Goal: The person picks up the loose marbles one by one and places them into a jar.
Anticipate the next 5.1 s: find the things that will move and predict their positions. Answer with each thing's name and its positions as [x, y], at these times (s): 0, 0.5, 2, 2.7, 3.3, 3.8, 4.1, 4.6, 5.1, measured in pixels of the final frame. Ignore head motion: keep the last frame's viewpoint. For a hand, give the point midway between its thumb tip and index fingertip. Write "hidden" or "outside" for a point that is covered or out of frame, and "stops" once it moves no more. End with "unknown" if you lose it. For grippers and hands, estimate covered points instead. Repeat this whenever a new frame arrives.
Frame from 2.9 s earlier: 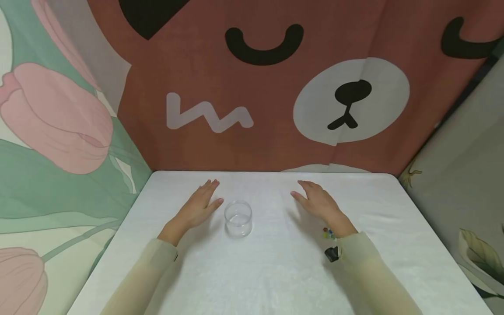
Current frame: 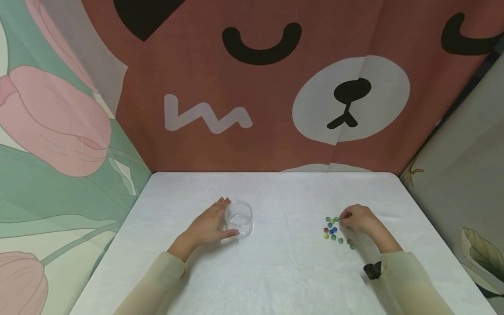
green glass marble: [341, 221] [337, 218] [290, 210] [273, 207] [258, 205] [249, 205] [241, 216] stops
right hand: [345, 222] [338, 218] [292, 208] [275, 204] [260, 204] [251, 205] [253, 204] [265, 203] [287, 204]

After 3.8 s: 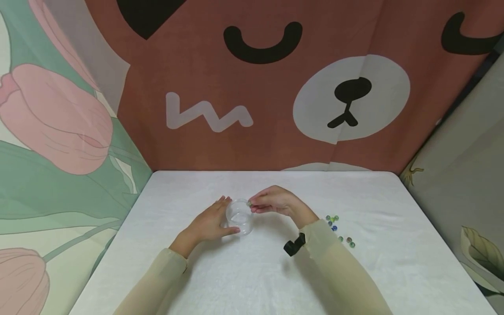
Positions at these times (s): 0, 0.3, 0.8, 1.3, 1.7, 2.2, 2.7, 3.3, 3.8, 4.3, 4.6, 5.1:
green glass marble: [250, 203] [242, 214] stops
green glass marble: [336, 218] [336, 218] [336, 218] [336, 218] [336, 218] [336, 218] [336, 218] [336, 218] [336, 216] [332, 214] [329, 212] [325, 212]
right hand: [252, 203] [254, 203] [266, 202] [287, 202] [309, 205] [329, 210] [339, 215] [337, 221] [340, 218] [335, 215] [331, 213] [326, 213]

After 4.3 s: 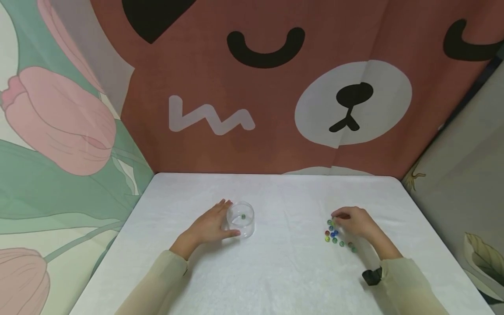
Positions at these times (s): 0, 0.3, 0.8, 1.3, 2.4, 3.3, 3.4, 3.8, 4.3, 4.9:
green glass marble: [333, 218] [331, 216] [326, 216] [322, 216] [302, 216] [283, 210] [281, 210] [272, 209] [263, 209] [255, 210]
right hand: [336, 219] [332, 217] [327, 217] [323, 216] [304, 214] [284, 210] [282, 210] [274, 210] [265, 209] [255, 210]

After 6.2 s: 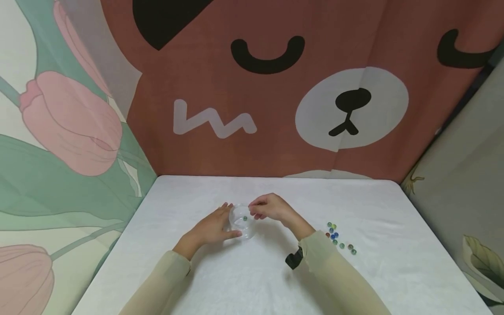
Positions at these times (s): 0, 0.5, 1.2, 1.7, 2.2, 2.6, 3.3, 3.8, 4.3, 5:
green glass marble: [250, 208] [239, 219] stops
right hand: [251, 209] [260, 206] [284, 209] [309, 215] [329, 220] [340, 223] [339, 225] stops

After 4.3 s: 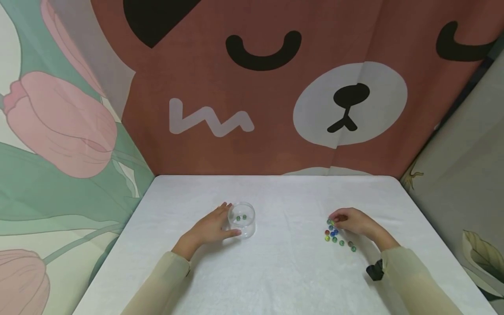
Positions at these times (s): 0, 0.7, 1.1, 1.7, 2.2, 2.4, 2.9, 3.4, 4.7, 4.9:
yellow-green glass marble: [333, 222] [333, 221] [330, 217] [323, 217] [315, 215] [311, 215] [302, 213] [291, 211] [265, 207] [260, 207]
right hand: [335, 223] [335, 222] [332, 218] [325, 216] [317, 215] [313, 215] [303, 212] [293, 210] [265, 208] [261, 208]

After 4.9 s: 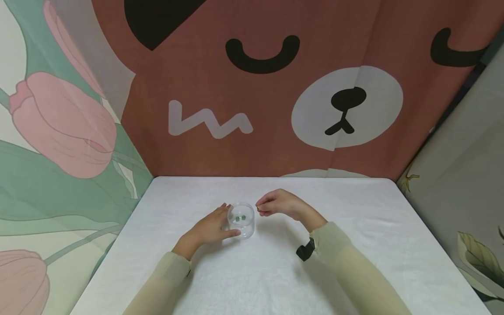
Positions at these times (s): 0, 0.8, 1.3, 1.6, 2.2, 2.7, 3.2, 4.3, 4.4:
right hand: [259, 209] [251, 209] [252, 208] [256, 207] [271, 210] [291, 210] [310, 213] [328, 219] [328, 219]

